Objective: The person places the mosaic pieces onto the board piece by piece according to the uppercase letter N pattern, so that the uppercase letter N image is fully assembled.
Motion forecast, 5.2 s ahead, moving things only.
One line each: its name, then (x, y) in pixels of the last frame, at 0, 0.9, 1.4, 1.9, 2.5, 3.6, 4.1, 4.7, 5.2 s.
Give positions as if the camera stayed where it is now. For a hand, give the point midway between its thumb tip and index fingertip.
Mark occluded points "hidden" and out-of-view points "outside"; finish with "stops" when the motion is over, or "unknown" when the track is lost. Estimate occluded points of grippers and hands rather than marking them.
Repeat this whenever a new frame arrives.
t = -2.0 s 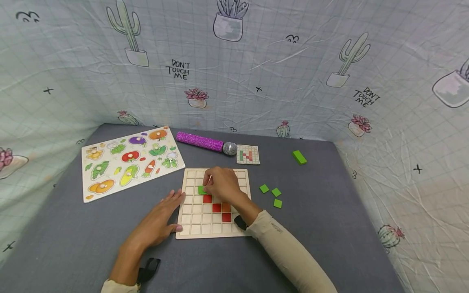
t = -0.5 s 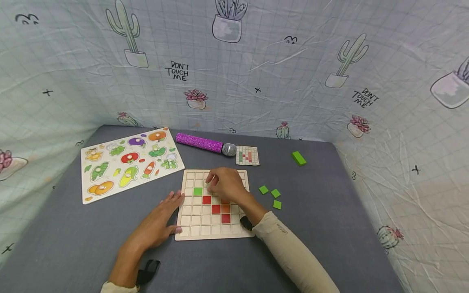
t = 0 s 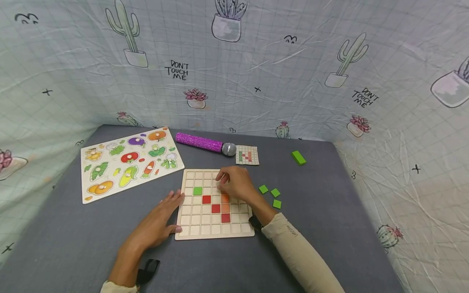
green square mosaic tile: (263, 189) hidden hidden (262, 188) (262, 190) (240, 187) (228, 187) (214, 191) (205, 195)
right hand: (215, 184) (237, 183) (248, 184) (257, 187) (260, 192) (240, 184) (228, 186) (214, 190) (206, 194)

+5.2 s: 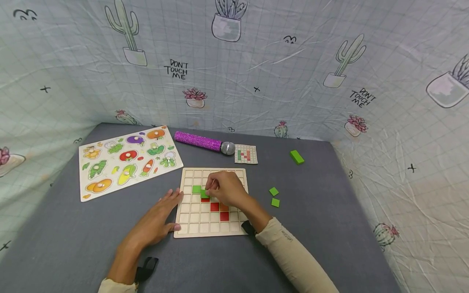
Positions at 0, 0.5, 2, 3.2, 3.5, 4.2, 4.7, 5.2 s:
green square mosaic tile: (204, 194) (199, 196) (195, 198) stops
right hand: (205, 193) (199, 194) (207, 192) (238, 189) (247, 190) (268, 191) stops

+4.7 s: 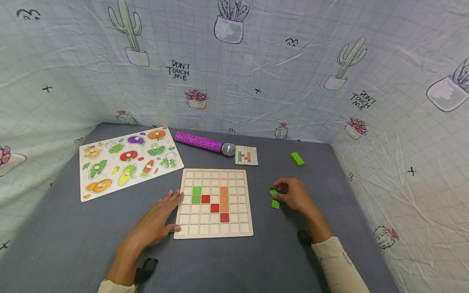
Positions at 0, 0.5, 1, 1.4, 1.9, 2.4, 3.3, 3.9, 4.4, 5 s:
green square mosaic tile: (273, 192) (272, 194) (264, 193) (255, 192) (245, 194) (234, 196) (213, 200) (203, 203) (195, 207) (195, 208)
right hand: (272, 192) (271, 195) (264, 192) (255, 191) (246, 192) (233, 195) (213, 199) (202, 202) (196, 205) (197, 207)

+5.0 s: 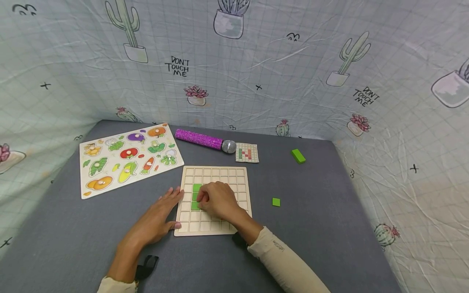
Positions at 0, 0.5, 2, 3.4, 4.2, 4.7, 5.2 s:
green square mosaic tile: (276, 202) (276, 202) hidden (273, 204) (258, 204) (247, 205) (233, 211)
right hand: (198, 204) (210, 198) (255, 200) (270, 204) (259, 203) (248, 205) (234, 211)

